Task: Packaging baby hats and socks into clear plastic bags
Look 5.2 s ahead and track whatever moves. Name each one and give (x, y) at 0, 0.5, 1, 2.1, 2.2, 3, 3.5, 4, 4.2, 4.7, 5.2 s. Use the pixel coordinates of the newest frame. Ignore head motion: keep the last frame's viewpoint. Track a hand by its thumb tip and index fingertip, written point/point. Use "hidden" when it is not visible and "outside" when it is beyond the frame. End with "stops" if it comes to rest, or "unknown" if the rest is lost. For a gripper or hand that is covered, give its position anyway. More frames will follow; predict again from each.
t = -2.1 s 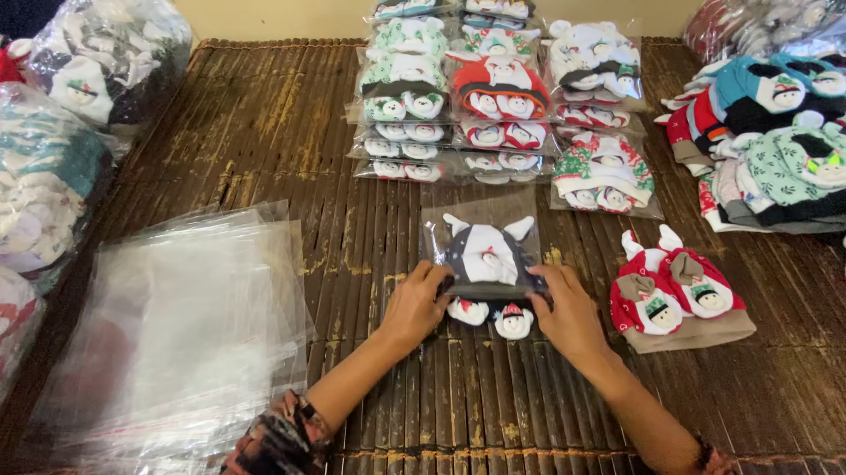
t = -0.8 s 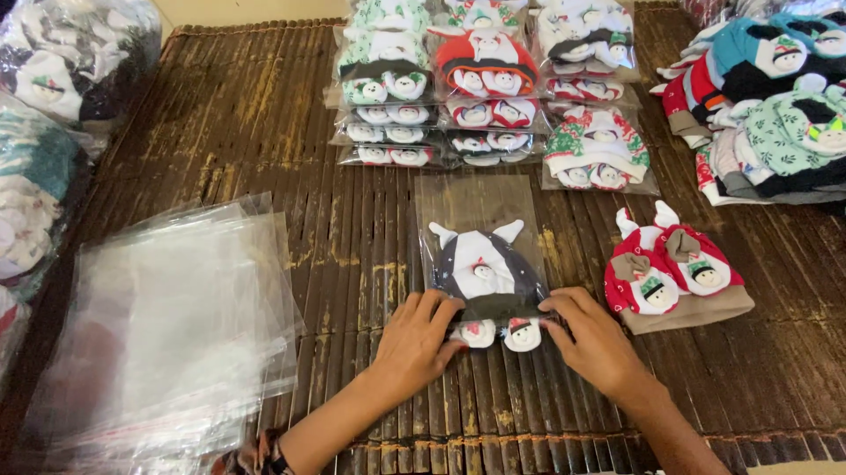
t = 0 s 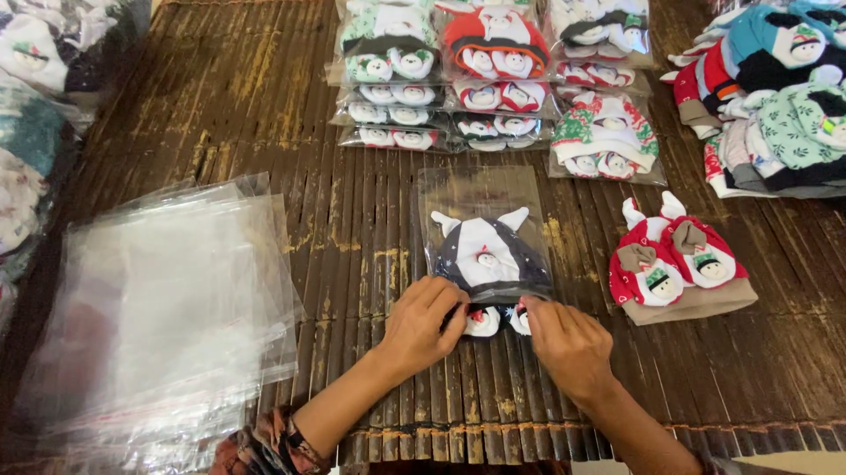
navy baby hat with matching socks: (489, 268) (489, 269) (489, 266) (488, 252) (488, 246) (482, 252) (476, 238) stops
clear plastic bag: (485, 239) (486, 243) (484, 239) (481, 238) (481, 238) (485, 255) (489, 264) (485, 270) (485, 267) stops
left hand: (461, 307)/(461, 302) (462, 306)/(464, 300) (462, 305)/(464, 299) (479, 327)/(501, 294) (483, 328)/(505, 298) (500, 344)/(515, 307) (513, 347)/(525, 314) (437, 306)/(438, 284) (420, 300)/(424, 303) (419, 300)/(416, 298) (428, 299)/(425, 298)
right hand: (535, 301)/(536, 307) (496, 322)/(485, 305) (510, 311)/(510, 302) (485, 330)/(481, 280) (484, 326)/(477, 272) (502, 341)/(501, 289) (461, 294)/(464, 259) (520, 388)/(496, 348) (596, 301)/(581, 306) (555, 277)/(551, 282) (548, 283)/(546, 294)

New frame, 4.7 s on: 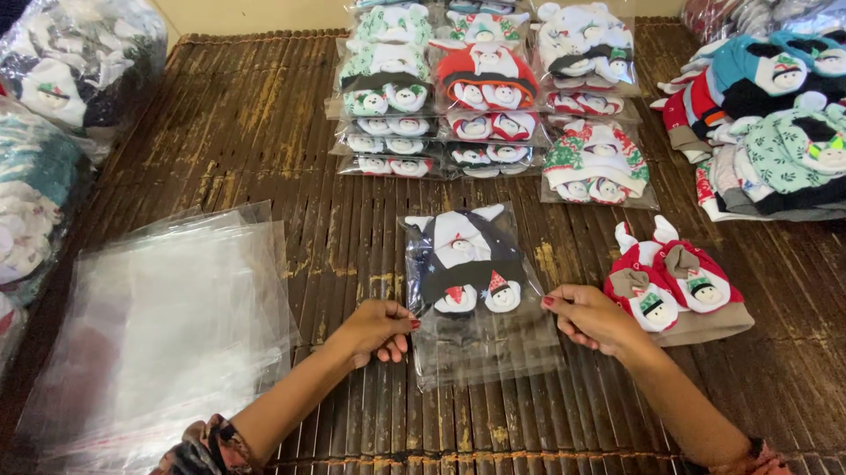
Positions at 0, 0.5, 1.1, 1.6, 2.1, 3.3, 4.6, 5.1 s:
navy baby hat with matching socks: (464, 257) (466, 258) (473, 256) (464, 256) (594, 187) (599, 130) stops
clear plastic bag: (476, 290) (474, 285) (475, 273) (463, 258) (594, 189) (600, 132) stops
red baby hat with white horns: (675, 293) (675, 293) (675, 293) (675, 293) (675, 293) (672, 285) (465, 291) (473, 287)
red snowman baby sock: (695, 277) (695, 277) (695, 277) (695, 277) hidden (696, 267) (486, 272) (540, 259)
red snowman baby sock: (646, 298) (646, 298) (646, 298) (646, 298) (646, 298) (636, 295) (447, 304) (450, 303)
left hand: (414, 324)/(411, 321) (423, 322)/(420, 321) (414, 310)/(420, 304) (411, 287)/(400, 272) (536, 214)/(542, 213) (505, 298)/(520, 279) (443, 298)/(441, 276) (433, 291)/(439, 249)
right hand: (549, 300)/(546, 304) (543, 306)/(541, 316) (553, 302)/(541, 298) (521, 269)/(530, 255) (665, 212)/(651, 196) (647, 347)/(631, 294) (507, 288)/(509, 285) (576, 264)/(566, 258)

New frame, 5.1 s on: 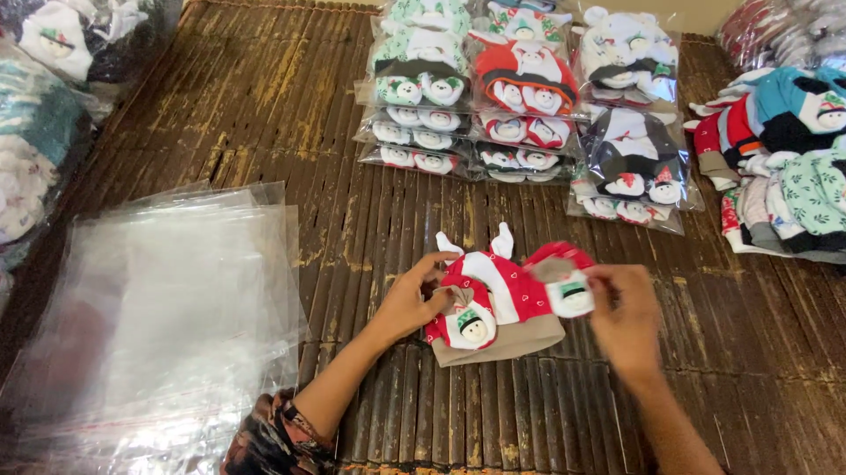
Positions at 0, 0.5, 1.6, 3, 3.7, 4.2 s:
red snowman baby sock: (563, 280) (581, 286) stops
red snowman baby sock: (465, 315) (465, 320) (488, 338) (479, 349) stops
left hand: (446, 300)/(457, 257) (457, 295)/(459, 251) (473, 312)/(477, 304) (461, 317)/(472, 305) (456, 355)/(481, 306) (481, 342)/(472, 333)
right hand: (594, 285)/(585, 278) (470, 361)/(467, 315) (496, 367)/(488, 348) (481, 358)/(487, 335) (520, 331)/(516, 318) (588, 319)/(589, 290)

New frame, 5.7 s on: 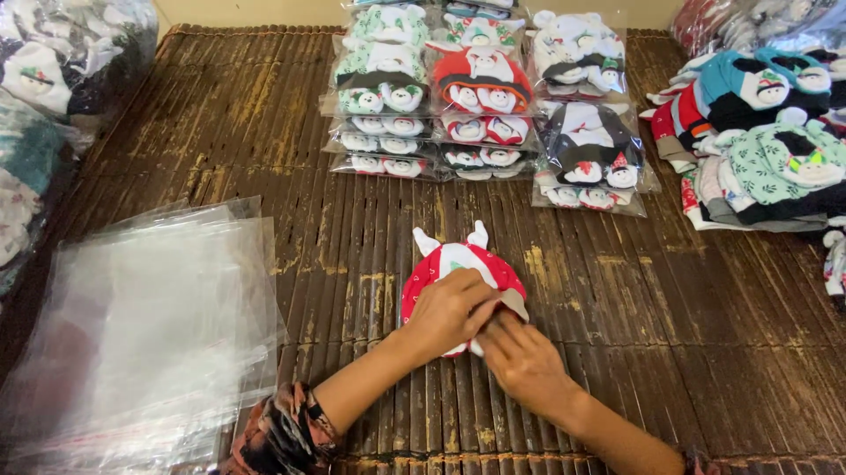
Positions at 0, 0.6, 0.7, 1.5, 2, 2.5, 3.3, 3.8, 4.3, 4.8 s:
clear plastic bag: hidden hidden hidden hidden hidden hidden hidden (161, 314) (228, 256) (412, 257)
left hand: (493, 297)/(489, 300) (482, 324)/(494, 302) (481, 327)/(495, 302) (478, 323)/(484, 329) (444, 325)/(449, 314) (440, 328)/(439, 320) (370, 301)/(376, 286) (186, 309)/(184, 309) (283, 239)/(264, 226) (469, 296)/(461, 241)
right hand: (488, 346)/(483, 335) (526, 340)/(517, 331) (513, 335)/(527, 324) (520, 316)/(511, 306) (523, 289)/(514, 283) (515, 304)/(510, 290) (515, 304)/(508, 291) (514, 302)/(508, 289) (517, 295)/(503, 283) (479, 276)/(475, 280)

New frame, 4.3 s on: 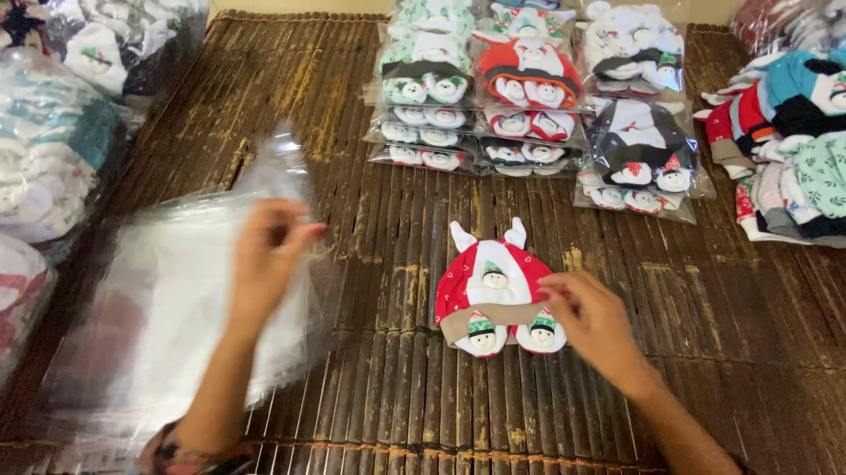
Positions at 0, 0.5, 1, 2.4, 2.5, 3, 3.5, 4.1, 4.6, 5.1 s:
red baby hat with white horns: (494, 285) (494, 285) (494, 285) (494, 285) (508, 289) (534, 316) (595, 353) (548, 334) (550, 331) (543, 332)
red snowman baby sock: (541, 331) (541, 331) (541, 331) (541, 331) (541, 331) (577, 372) (658, 421) (614, 368) (606, 354) (595, 360)
red snowman baby sock: (481, 335) (481, 335) (481, 335) (481, 335) (481, 335) (507, 368) (568, 413) (541, 398) (537, 400) (541, 391)
clear plastic bag: (271, 244) (448, 253) (479, 244) (486, 244) (482, 235) (479, 233) (480, 254) (478, 247) (473, 241) (473, 240)
left hand: (323, 229)/(305, 216) (507, 295)/(502, 239) (444, 267)/(462, 268) (488, 256)/(495, 256) (484, 246)/(488, 241) (491, 244)/(499, 239) (519, 302)/(520, 299) (513, 303)/(519, 296) (529, 303)/(544, 278) (547, 310)/(549, 303)
right hand: (555, 297)/(540, 284) (514, 275)/(509, 278) (551, 259)/(549, 274) (587, 246)/(566, 264) (562, 271)/(568, 285) (560, 327)/(563, 305) (641, 377)/(654, 348) (513, 345)/(522, 307) (517, 354)/(522, 318) (489, 346)/(474, 279)

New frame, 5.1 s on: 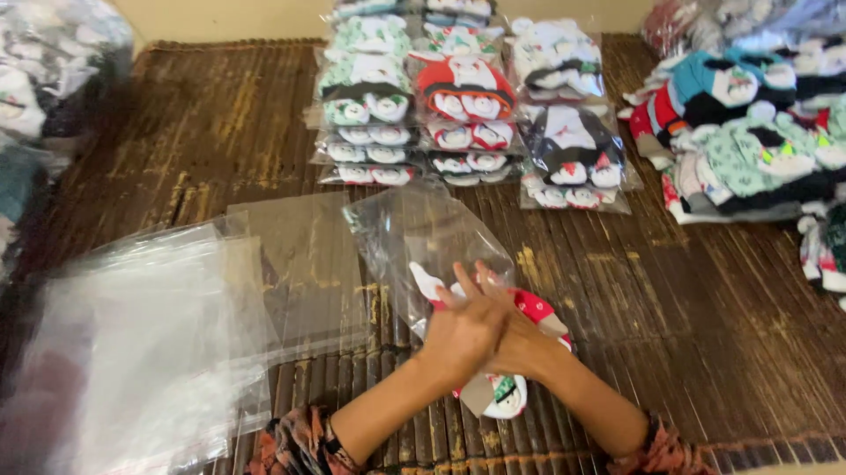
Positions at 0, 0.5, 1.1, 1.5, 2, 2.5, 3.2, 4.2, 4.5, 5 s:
red baby hat with white horns: (500, 336) (490, 333) (481, 339) (494, 337) (482, 295) (484, 294) (467, 278) (453, 264) (464, 283) (480, 297)
red snowman baby sock: (552, 359) (541, 367) (542, 368) (542, 368) (521, 329) (525, 336) (506, 313) (490, 294) (498, 313) (516, 338)
red snowman baby sock: (504, 395) (504, 395) (504, 399) (502, 402) (486, 358) (485, 358) (467, 333) (454, 311) (461, 330) (473, 353)
clear plastic bag: (427, 253) (423, 252) (429, 262) (428, 258) (447, 265) (458, 265) (452, 259) (448, 257) (459, 270) (476, 289)
left hand: (503, 314)/(504, 308) (483, 290)/(489, 278) (493, 318)/(502, 288) (492, 327)/(500, 296) (489, 321)/(509, 290) (480, 380)/(481, 293) (450, 343)/(453, 310) (452, 316)/(448, 281) (452, 327)/(447, 298) (456, 357)/(456, 342)
right hand: (453, 356)/(432, 292) (521, 302)/(519, 275) (520, 338)/(501, 315) (535, 342)/(541, 327) (525, 300)/(521, 289) (553, 332)/(564, 277) (527, 332)/(508, 268) (496, 315)/(488, 273) (525, 315)/(504, 299) (532, 359)/(541, 350)

